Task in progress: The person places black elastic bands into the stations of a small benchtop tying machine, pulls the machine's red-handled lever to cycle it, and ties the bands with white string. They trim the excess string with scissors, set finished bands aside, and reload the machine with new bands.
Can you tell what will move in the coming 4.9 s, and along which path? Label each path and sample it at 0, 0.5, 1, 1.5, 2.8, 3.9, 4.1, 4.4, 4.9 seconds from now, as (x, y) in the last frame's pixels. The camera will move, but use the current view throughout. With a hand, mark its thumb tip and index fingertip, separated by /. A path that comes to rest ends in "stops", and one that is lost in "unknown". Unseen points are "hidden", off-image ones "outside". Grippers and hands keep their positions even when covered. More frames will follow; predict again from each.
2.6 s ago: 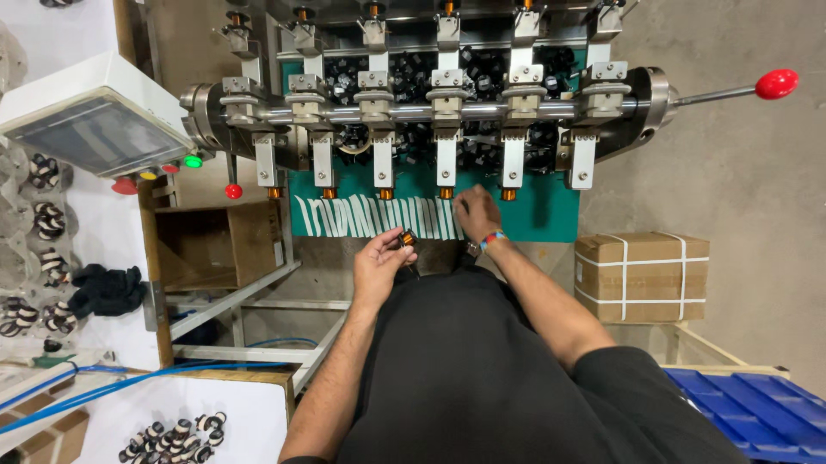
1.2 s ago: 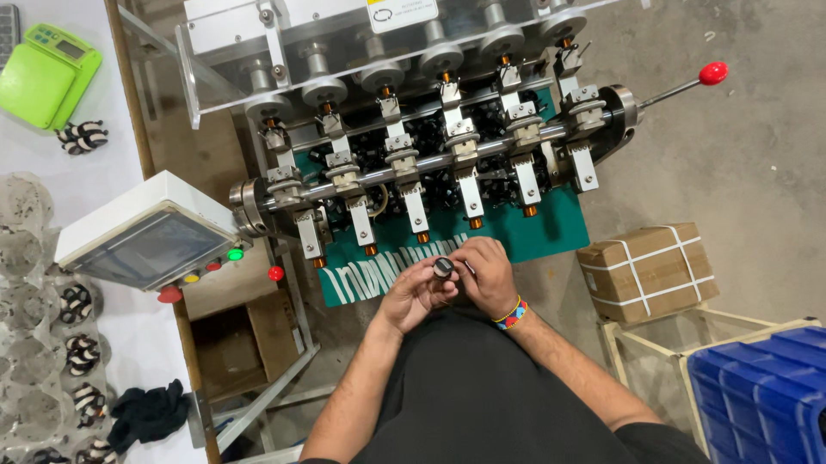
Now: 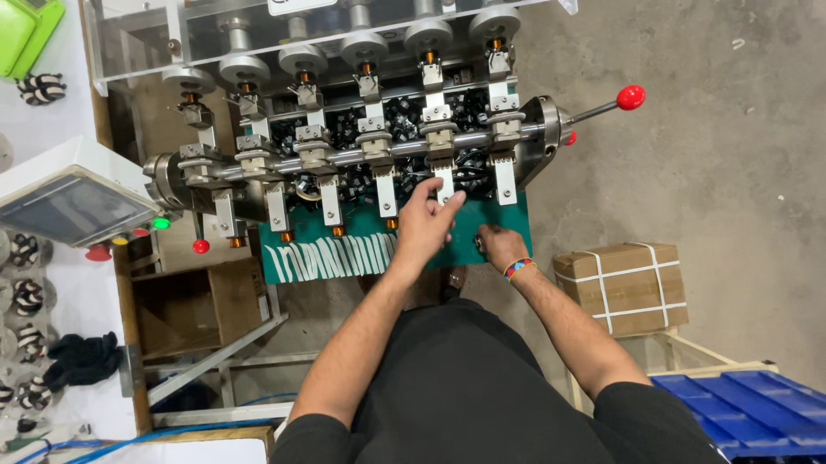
small black bobbin with copper winding: (480, 241) (474, 236) (467, 229) stops
small black bobbin with copper winding: (449, 218) (449, 218) (406, 285) (351, 256) (370, 279) (351, 263) (362, 273) (372, 287) (401, 274)
white tape strip: hidden hidden hidden hidden (417, 248) (370, 282) (366, 275) (374, 285) (410, 273)
left hand: (459, 204)/(449, 196) (434, 231)/(437, 237) (399, 296)/(404, 267) (360, 270)/(365, 245) (371, 289)/(366, 270) (354, 276)/(355, 253) (354, 275)/(369, 263) (363, 288)/(376, 272) (408, 281)/(407, 260)
right hand: (482, 240)/(480, 234) (459, 238)/(456, 222) (423, 264)/(427, 293) (378, 291)/(380, 299) (402, 232)/(405, 223) (372, 302)/(373, 306) (379, 286)/(381, 282) (384, 272)/(388, 261) (410, 268)/(411, 263)

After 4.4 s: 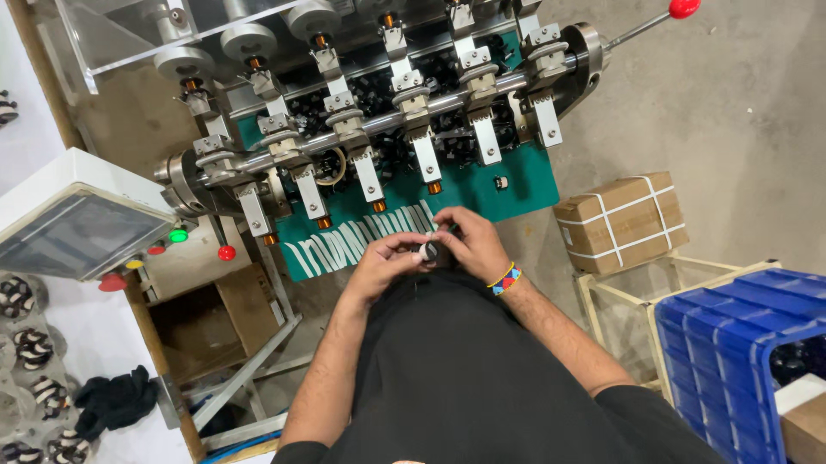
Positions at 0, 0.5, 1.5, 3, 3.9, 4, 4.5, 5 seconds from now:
small black bobbin with copper winding: (430, 250) (450, 233) (497, 181) stops
small black bobbin with copper winding: (434, 188) (434, 188) (434, 188) (418, 229) (389, 237) (387, 242) (388, 241) (396, 234)
white tape strip: (425, 250) (455, 232) hidden hidden hidden hidden hidden hidden
white tape strip: hidden hidden hidden (429, 218) (429, 218) (429, 218) (402, 262) (412, 244)
left hand: (419, 254)/(427, 235) (456, 240)/(448, 220) (433, 205)/(440, 200) (422, 243)/(425, 223) (391, 248)/(379, 231) (390, 253)/(378, 234) (395, 254)/(388, 222) (396, 243)/(397, 225)
right hand: (440, 232)/(440, 221) (463, 223)/(462, 219) (457, 189)/(448, 182) (437, 245)/(440, 249) (424, 204)/(420, 190) (418, 200)/(417, 194) (401, 247)/(401, 232) (426, 258)/(425, 256)

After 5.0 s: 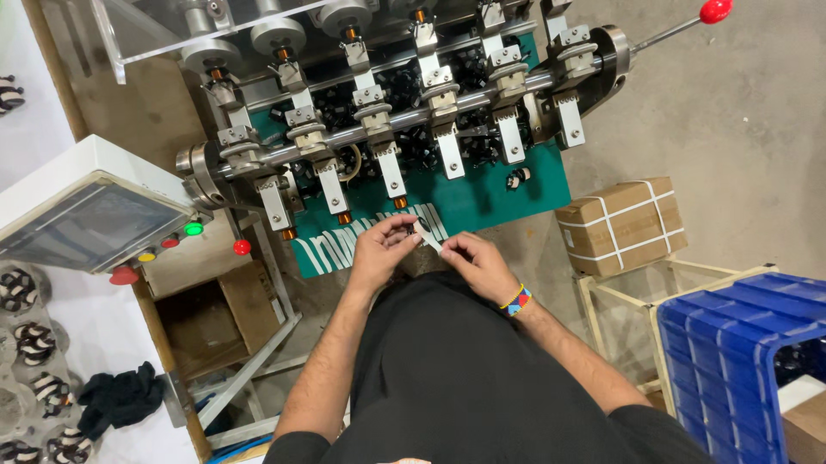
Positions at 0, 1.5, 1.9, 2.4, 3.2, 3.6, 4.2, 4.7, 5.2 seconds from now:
small black bobbin with copper winding: (418, 228) (492, 190) (492, 180) stops
small black bobbin with copper winding: (400, 202) (400, 202) (400, 202) (417, 253) (437, 214) (396, 238) (411, 232) (408, 230) (425, 242)
white tape strip: hidden hidden hidden hidden hidden (437, 219) (422, 249) (424, 237) (426, 242)
left hand: (417, 238)/(417, 219) (398, 176)/(386, 169) (391, 214)/(393, 213) (411, 266)/(410, 241) (437, 229)/(431, 207) (399, 246)/(387, 231) (415, 247)/(406, 213) (413, 240)/(407, 217) (421, 250)/(426, 228)
right hand: (446, 253)/(445, 252) (493, 199)/(491, 187) (425, 218)/(418, 201) (425, 235)/(433, 263) (447, 244)/(449, 244) (433, 213)/(430, 196) (429, 241)/(427, 227) (437, 255)/(436, 256) (440, 225)/(434, 218)

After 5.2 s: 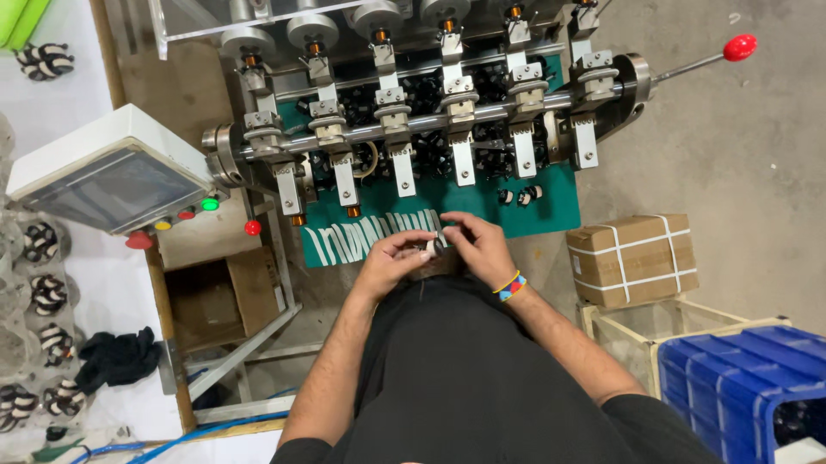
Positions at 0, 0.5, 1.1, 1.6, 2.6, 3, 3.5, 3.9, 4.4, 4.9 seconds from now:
small black bobbin with copper winding: (430, 245) (444, 248) (486, 208) (488, 199) stops
small black bobbin with copper winding: (354, 211) (354, 211) (354, 211) (354, 211) (441, 249) (461, 238) (457, 237) (444, 243) (412, 220) (436, 225)
left hand: (425, 253)/(432, 232) (451, 255)/(449, 231) (361, 185)/(348, 176) (372, 220)/(383, 224) (324, 60)/(304, 45) (320, 74)/(318, 80) (354, 83)/(342, 79) (435, 262)/(444, 241) (415, 231)/(413, 208) (435, 236)/(433, 213)
right hand: (446, 231)/(442, 223) (457, 239)/(455, 232) (481, 214)/(483, 202) (361, 212)/(357, 211) (445, 233)/(450, 260) (461, 225)/(463, 252) (460, 223)/(463, 253) (447, 227)/(458, 258) (439, 249)/(437, 260) (435, 255)/(435, 256)

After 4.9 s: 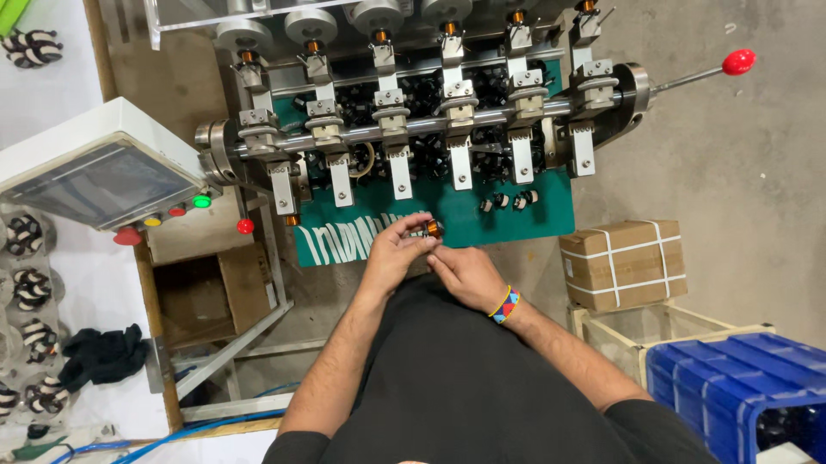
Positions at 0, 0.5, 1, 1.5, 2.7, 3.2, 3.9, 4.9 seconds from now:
small black bobbin with copper winding: (432, 228) (393, 246) (403, 239) (416, 237) (459, 236) (474, 208) stops
small black bobbin with copper winding: (290, 220) (290, 220) (290, 220) (290, 220) (290, 220) (290, 220) (335, 249) (431, 224)
white tape strip: hidden (433, 230) (414, 260) (429, 250) hidden hidden hidden hidden
left hand: (430, 240)/(429, 216) (397, 256)/(386, 237) (407, 254)/(397, 224) (421, 252)/(420, 229) (416, 231)/(403, 219) (269, 204)/(266, 204) (322, 253)/(316, 235) (431, 239)/(428, 217)
right hand: (430, 259)/(430, 260) (430, 218)/(429, 200) (424, 256)/(423, 244) (439, 268)/(439, 267) (458, 242)/(458, 227) (431, 220)/(435, 203) (343, 237)/(349, 262) (437, 256)/(442, 257)

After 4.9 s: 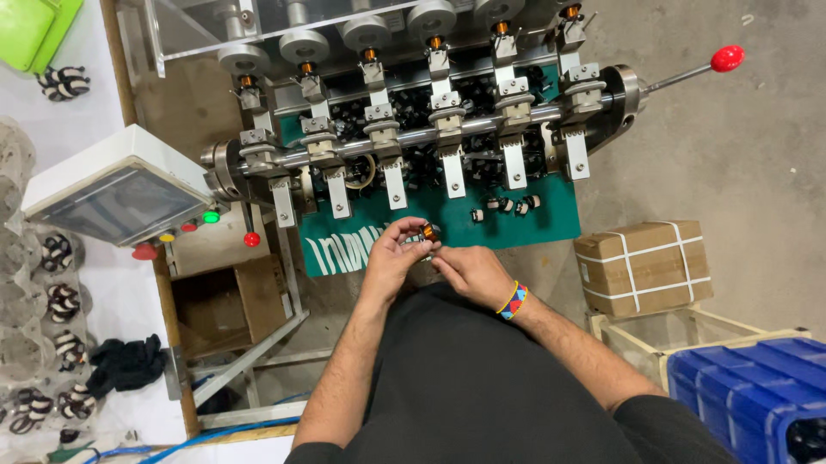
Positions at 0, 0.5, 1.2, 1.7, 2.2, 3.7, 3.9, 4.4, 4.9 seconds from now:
small black bobbin with copper winding: (429, 232) (385, 260) (416, 245) (407, 256) (398, 267) (508, 220) stops
white tape strip: (427, 237) (427, 237) (421, 277) (406, 259) (404, 269) hidden hidden hidden hidden
left hand: (430, 247)/(427, 225) (388, 268)/(377, 252) (409, 266)/(411, 243) (392, 256)/(406, 246) (388, 286)/(391, 242) (436, 192)/(425, 158) (441, 183)/(425, 155) (439, 188)/(432, 161) (434, 186)/(432, 171)
right hand: (436, 264)/(441, 265) (422, 225)/(421, 209) (419, 255)/(420, 233) (422, 264)/(424, 258) (413, 261)/(413, 244) (520, 283)/(523, 281) (523, 287)/(525, 285) (524, 295)/(523, 294) (494, 264)/(494, 262)

